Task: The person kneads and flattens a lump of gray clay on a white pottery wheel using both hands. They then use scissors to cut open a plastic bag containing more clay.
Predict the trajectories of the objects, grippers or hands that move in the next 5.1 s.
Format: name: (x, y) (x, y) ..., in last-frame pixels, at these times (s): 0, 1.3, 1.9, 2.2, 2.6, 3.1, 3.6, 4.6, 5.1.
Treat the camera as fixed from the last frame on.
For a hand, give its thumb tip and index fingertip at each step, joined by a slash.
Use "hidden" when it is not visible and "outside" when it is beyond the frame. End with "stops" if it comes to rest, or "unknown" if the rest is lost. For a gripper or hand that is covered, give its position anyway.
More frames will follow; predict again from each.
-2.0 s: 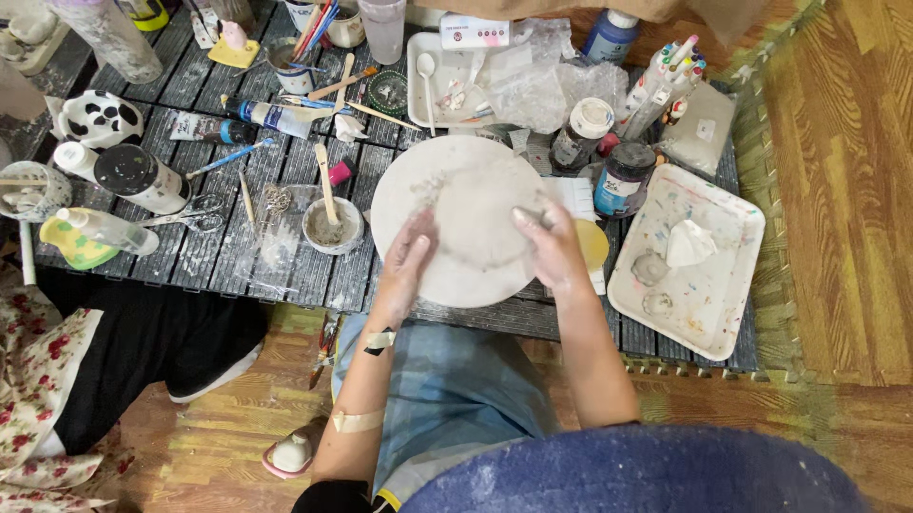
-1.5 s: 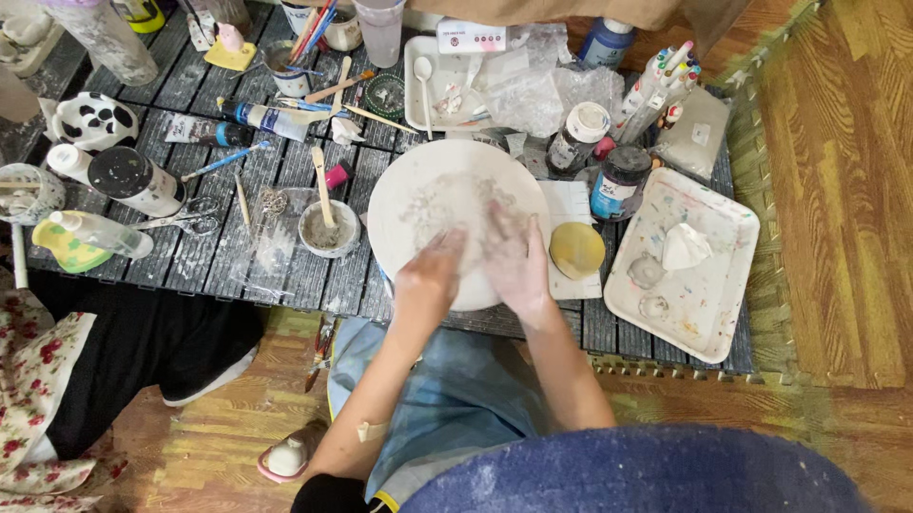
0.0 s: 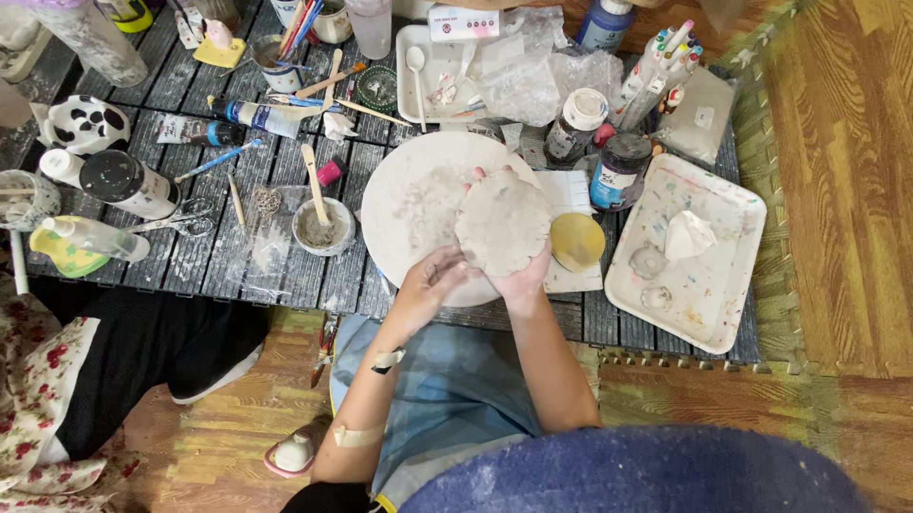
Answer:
flattened gray clay lump: (502, 224) (492, 233) (464, 231) (465, 235) (465, 230) (469, 254) (484, 225) (437, 222) (435, 223)
left hand: (462, 264)/(463, 245) (454, 269)/(452, 247) (442, 245)/(433, 216) (445, 241)/(449, 228) (441, 248)/(443, 220) (448, 244)/(450, 229) (448, 248)/(441, 222) (430, 240)/(408, 207) (415, 238)/(395, 209)
right hand: (536, 202)/(505, 167) (553, 207)/(488, 185) (490, 232)/(489, 213) (491, 228)/(493, 207) (496, 216)/(494, 210) (492, 225)/(483, 218) (528, 214)/(525, 197) (454, 235)/(431, 203) (448, 214)/(431, 193)

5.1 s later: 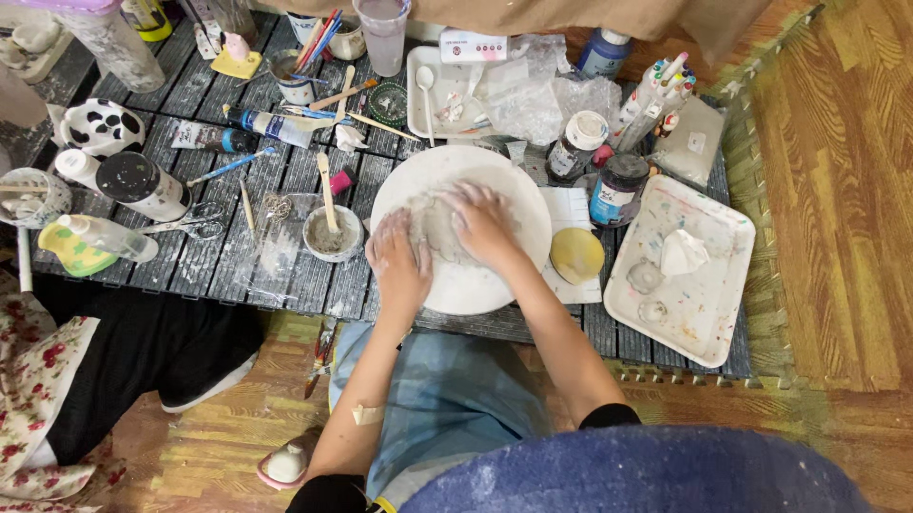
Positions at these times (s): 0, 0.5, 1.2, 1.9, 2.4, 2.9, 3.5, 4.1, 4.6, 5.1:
flattened gray clay lump: (444, 228) (442, 226) (453, 224) (470, 226) (473, 229) (468, 224) (467, 236) (457, 231) (462, 225) (471, 223)
left hand: (425, 241)/(407, 213) (417, 239)/(411, 217) (410, 237)/(403, 213) (451, 222)/(439, 184) (486, 235)/(478, 195) (469, 209)/(443, 160) (477, 189)/(455, 155) (498, 216)/(505, 191) (415, 143)/(430, 133) (481, 244)/(463, 197)
right hand: (457, 220)/(441, 200) (456, 222)/(437, 208) (491, 219)/(476, 188) (524, 242)/(519, 205) (522, 255)/(526, 208) (531, 205)/(534, 179) (510, 227)/(507, 196) (521, 220)/(517, 193) (525, 214)/(516, 195) (510, 215)/(515, 189)

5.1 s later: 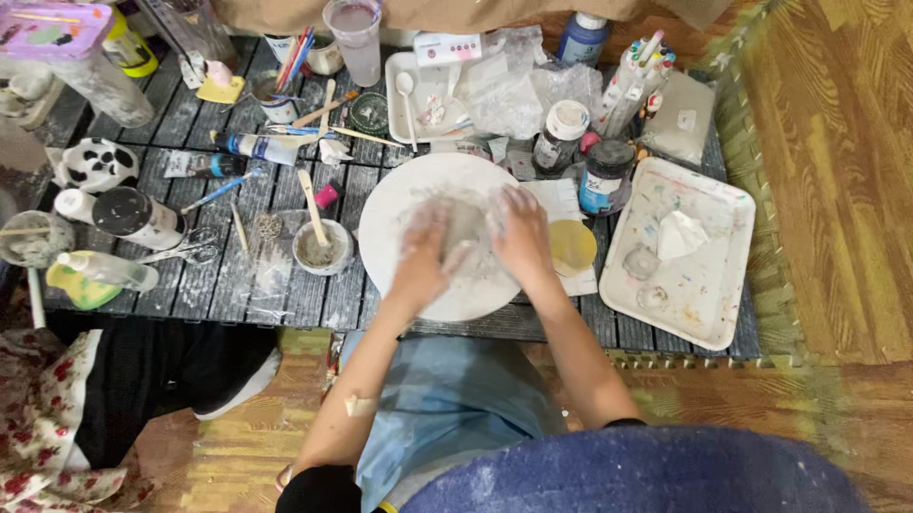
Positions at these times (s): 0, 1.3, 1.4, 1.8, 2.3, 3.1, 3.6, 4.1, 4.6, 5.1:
flattened gray clay lump: (456, 228) (445, 234) (444, 235) (447, 238) (457, 254) (465, 271) (469, 260) (446, 258) (456, 264) (455, 259)
left hand: (467, 249)/(445, 203) (396, 258)/(388, 242) (398, 259)/(387, 241) (421, 254)/(390, 223) (442, 258)/(448, 249) (455, 273)/(450, 253) (467, 292)/(453, 247) (467, 274)/(460, 231) (482, 278)/(464, 236) (475, 270)/(467, 223)
right hand: (494, 217)/(496, 189) (470, 215)/(477, 202) (470, 217)/(476, 204) (474, 229)/(477, 213) (484, 247)/(489, 226) (486, 260)/(484, 245) (495, 234)/(499, 207) (543, 253)/(540, 237) (549, 222)/(546, 202) (638, 200)/(637, 187)

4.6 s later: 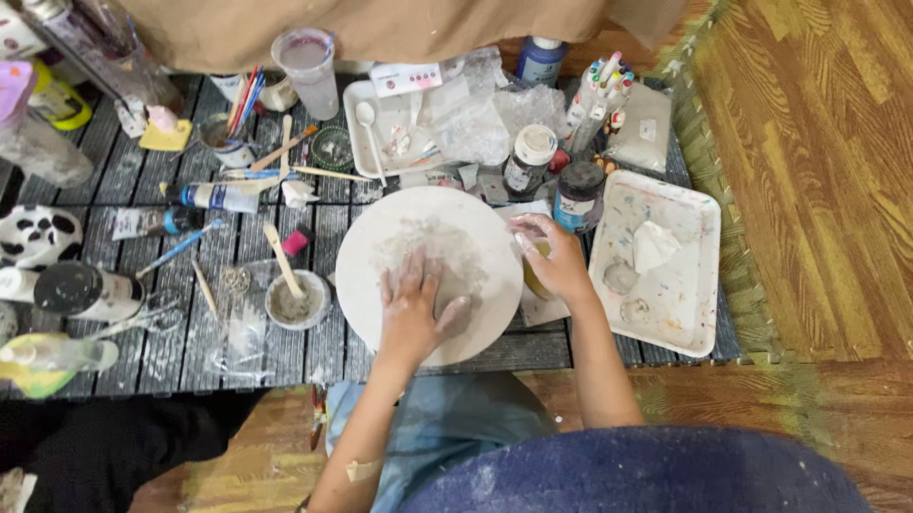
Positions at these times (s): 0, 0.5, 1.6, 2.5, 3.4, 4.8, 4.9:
flattened gray clay lump: (432, 292) (433, 283) (409, 259) stops
white pottery wheel: (428, 275) (428, 275) (428, 275) (428, 275) (428, 275) (419, 250) (415, 238)
plastic bag of clay: (641, 128) (641, 128) (641, 128) (641, 128) (635, 94) (566, 301) (550, 310)
left hand: (461, 303)/(438, 263) (453, 297)/(439, 250) (369, 249)/(368, 229) (371, 248)/(372, 234) (372, 240)/(365, 227) (463, 330)/(439, 291) (465, 314)/(440, 273)
right hand: (521, 241)/(517, 221) (605, 213)/(603, 201) (494, 108)/(501, 81) (659, 124)/(665, 120) (603, 117)/(669, 93) (572, 341)/(535, 273) (544, 349)/(525, 273)

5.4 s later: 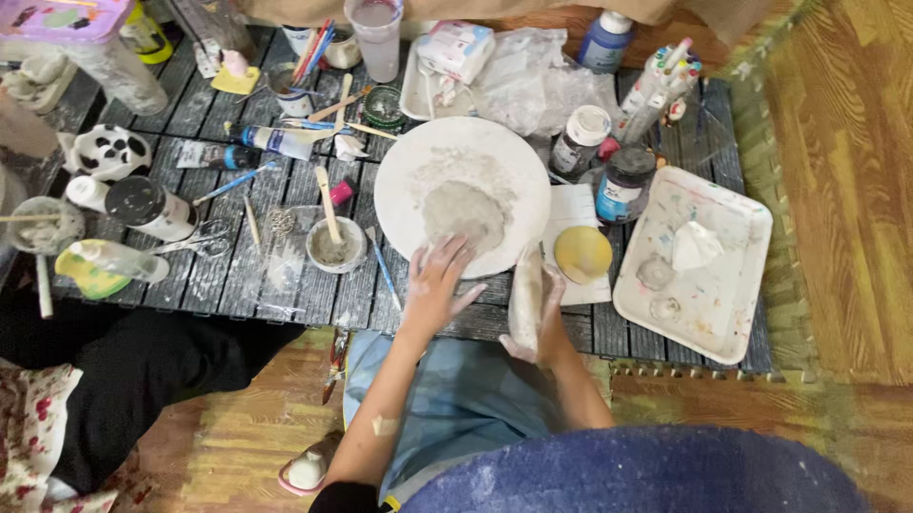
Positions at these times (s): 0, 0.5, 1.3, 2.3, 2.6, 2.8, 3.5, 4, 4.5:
white pottery wheel: (462, 197) (455, 194) (455, 194) (455, 194) (455, 194) (455, 194) (455, 194) (451, 191) (443, 190)
plastic bag of clay: (526, 302) (551, 304) (550, 300) (553, 290) (501, 319) (440, 327) (423, 304) (425, 300) (419, 297)
left hand: (483, 287)/(471, 248) (409, 284)/(388, 263) (485, 319)/(457, 273) (534, 307)/(518, 252) (488, 336)/(481, 300) (427, 351)/(425, 322) (445, 334)/(443, 302) (454, 335)/(443, 299) (457, 333)/(453, 308)
right hand: (500, 335)/(546, 262) (529, 335)/(564, 277) (539, 315)/(564, 275) (625, 289)/(610, 290) (565, 291)/(548, 290) (486, 277)/(477, 281) (532, 290)/(529, 285) (500, 253)/(527, 231) (495, 254)/(507, 238)

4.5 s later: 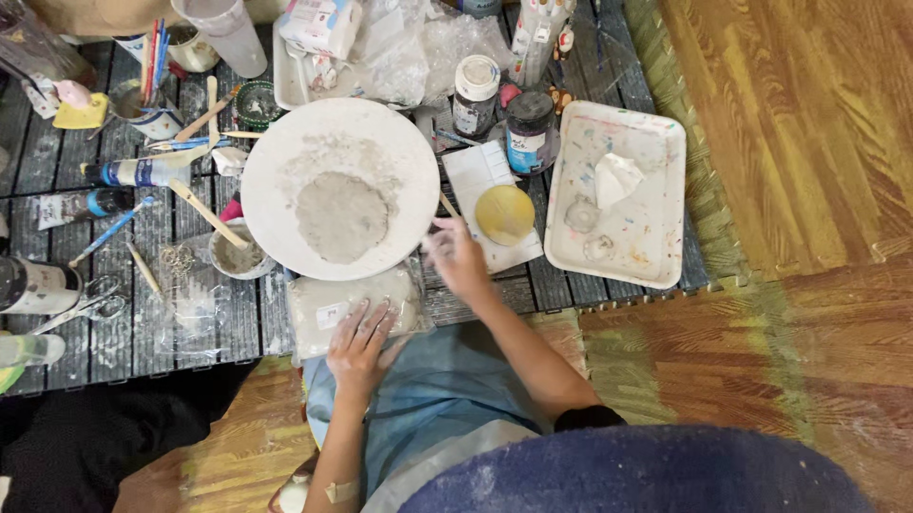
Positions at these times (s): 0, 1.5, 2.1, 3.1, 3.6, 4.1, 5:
scissors: hidden hidden hidden hidden (486, 154) (472, 225) (455, 250)
white paper towel: (492, 204) (512, 254) (514, 277) (503, 277) stops
round yellow sponge: (505, 214) (533, 253) (534, 271) (525, 273) stops
left hand: (407, 333)/(394, 311) (297, 284)/(279, 293) (295, 275)/(285, 283) (361, 302)/(338, 287) (384, 302)/(364, 283) (431, 300)/(420, 282) (450, 293)/(453, 284)
right hand: (425, 241)/(434, 221) (474, 225)/(482, 172) (474, 250)/(464, 211) (473, 230)/(477, 223) (492, 133)/(497, 107) (481, 181)/(490, 157) (457, 229)/(487, 178)

